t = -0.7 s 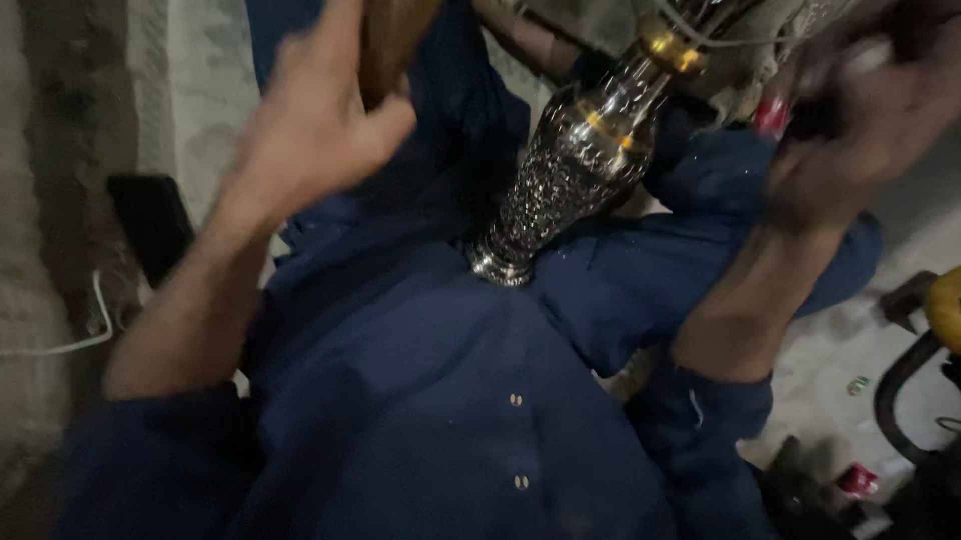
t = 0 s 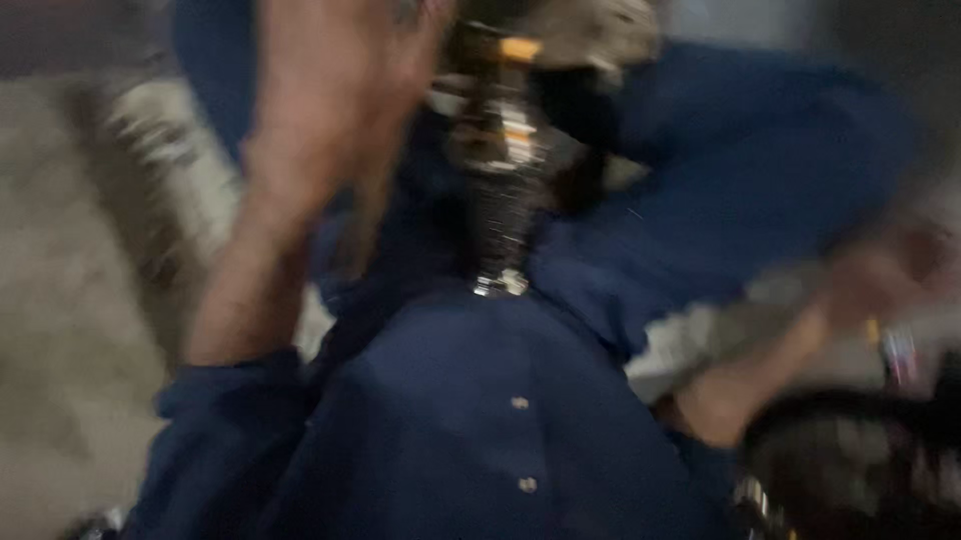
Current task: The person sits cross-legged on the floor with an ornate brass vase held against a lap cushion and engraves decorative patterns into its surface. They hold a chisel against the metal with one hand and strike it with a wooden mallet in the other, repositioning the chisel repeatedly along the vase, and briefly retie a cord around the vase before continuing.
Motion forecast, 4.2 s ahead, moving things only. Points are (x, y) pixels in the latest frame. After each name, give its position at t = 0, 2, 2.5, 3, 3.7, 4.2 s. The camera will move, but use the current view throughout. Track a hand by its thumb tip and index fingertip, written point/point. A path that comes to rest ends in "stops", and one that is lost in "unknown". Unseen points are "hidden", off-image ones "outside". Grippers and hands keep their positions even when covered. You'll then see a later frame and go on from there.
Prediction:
wooden mallet: (387, 150) hidden hidden hidden (349, 126) (360, 140)
small chisel with red grip: hidden hidden hidden (725, 243) (500, 41) (478, 44)
right hand: (856, 215)/(882, 206) (665, 337)/(675, 317) (622, 407)/(629, 413) (757, 231)/(790, 200) (511, 58)/(496, 22) (505, 59)/(481, 32)

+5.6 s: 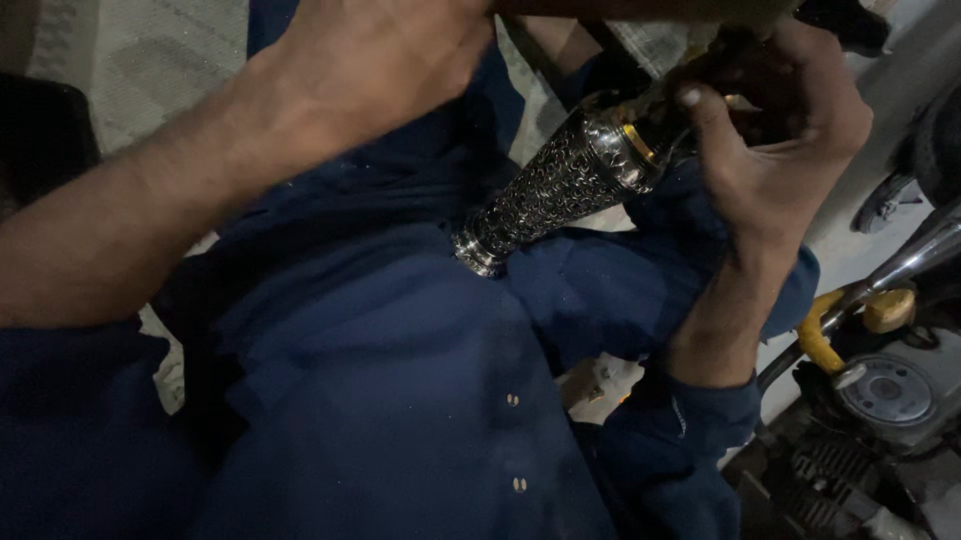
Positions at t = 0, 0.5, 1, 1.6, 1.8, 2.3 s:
wooden mallet: (616, 8) (648, 25) (593, 30) (532, 36) (512, 38) (463, 92)
small chisel with red grip: (709, 63) (706, 75) (709, 76) (703, 75) (703, 73) (731, 112)
left hand: (476, 10)/(474, 18) (488, 20)/(469, 30) (484, 23)/(464, 28) (451, 32)/(439, 44) (445, 45)/(445, 52) (466, 118)/(477, 74)
right hand: (706, 87)/(745, 41) (722, 92)/(750, 44) (731, 96)/(767, 42) (713, 88)/(754, 47) (709, 90)/(761, 52) (719, 106)/(788, 78)

